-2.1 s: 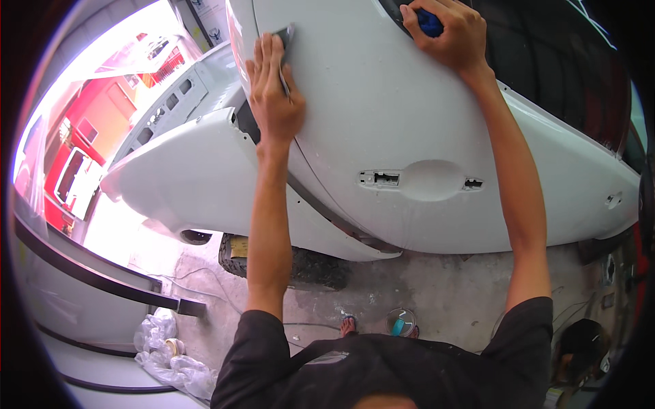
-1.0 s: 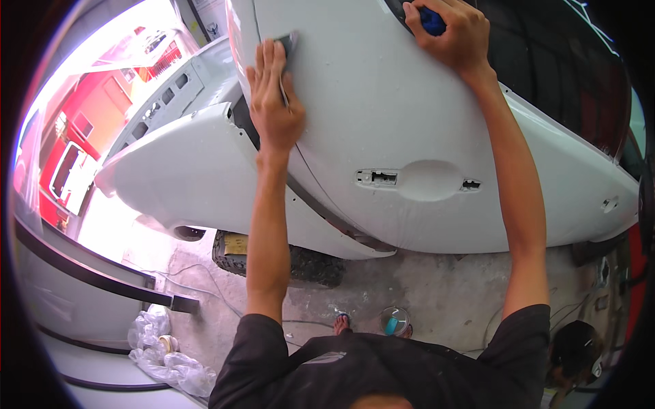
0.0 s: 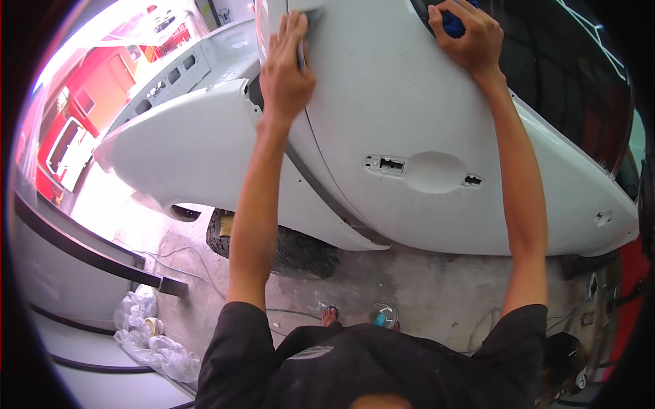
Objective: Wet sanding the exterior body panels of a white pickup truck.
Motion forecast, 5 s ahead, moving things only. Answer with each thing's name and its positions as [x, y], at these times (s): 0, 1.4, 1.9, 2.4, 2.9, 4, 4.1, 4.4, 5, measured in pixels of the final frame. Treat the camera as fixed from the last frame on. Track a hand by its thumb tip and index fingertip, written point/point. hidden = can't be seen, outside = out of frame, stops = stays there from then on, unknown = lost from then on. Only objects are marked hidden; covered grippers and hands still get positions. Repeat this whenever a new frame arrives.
gray sandpaper sheet: [306, 33] [316, 52] [321, 59] [327, 73] [303, 31] [331, 33] [339, 35] [328, 27] [337, 71]
left hand: [306, 47]/[310, 19] [326, 71]/[304, 34] [329, 73]/[312, 41] [320, 77]/[315, 46] [309, 40]/[307, 4] [328, 44]/[336, 13] [331, 46]/[338, 15] [328, 33]/[334, 0] [330, 89]/[335, 58]

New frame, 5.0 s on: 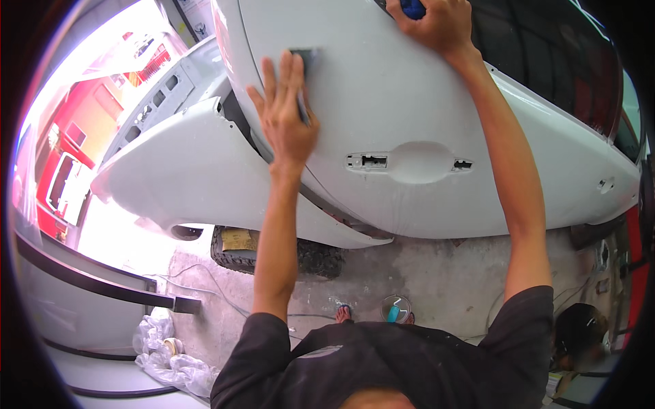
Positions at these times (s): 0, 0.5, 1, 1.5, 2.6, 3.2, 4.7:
gray sandpaper sheet: [305, 74] [252, 37] [263, 46] [281, 96] [317, 65] [289, 27] [308, 65]
left hand: [302, 93]/[301, 61] [256, 50]/[252, 19] [269, 60]/[258, 30] [285, 103]/[273, 80] [314, 75]/[312, 45] [288, 39]/[292, 8] [305, 75]/[294, 47]

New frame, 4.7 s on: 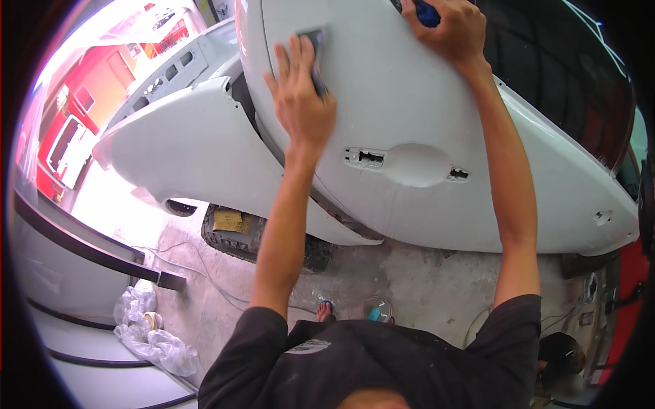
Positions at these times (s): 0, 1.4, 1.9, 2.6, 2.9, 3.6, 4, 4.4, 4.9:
gray sandpaper sheet: [317, 55] [281, 38] [286, 62] [286, 31] [284, 30] [318, 43] [342, 50] [315, 26] [316, 26]
left hand: [313, 65]/[306, 36] [284, 50]/[276, 23] [289, 75]/[283, 51] [288, 37]/[283, 9] [289, 55]/[286, 14] [303, 64]/[312, 20] [324, 69]/[337, 20] [299, 52]/[312, 2] [309, 52]/[307, 8]

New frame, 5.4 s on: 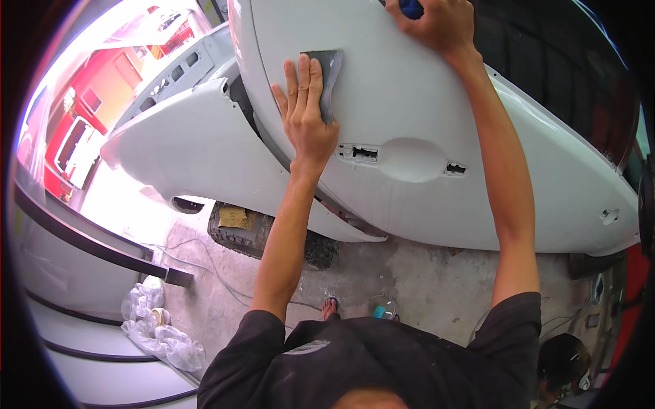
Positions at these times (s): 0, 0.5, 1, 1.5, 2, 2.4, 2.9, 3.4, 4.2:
gray sandpaper sheet: [327, 82] [303, 65] [190, 63] [195, 67] [201, 63] [211, 67] [217, 70] [211, 71] [211, 68]
blue cloth: [410, 7] [417, 6] outside outside outside [276, 16] [285, 101] outside outside
left hand: [313, 84]/[311, 54] [298, 81]/[291, 44] [189, 73]/[195, 73] [194, 77]/[204, 82] [197, 73]/[201, 81] [204, 74]/[206, 76] [208, 79]/[209, 81] [203, 82]/[205, 83] [203, 78]/[204, 79]

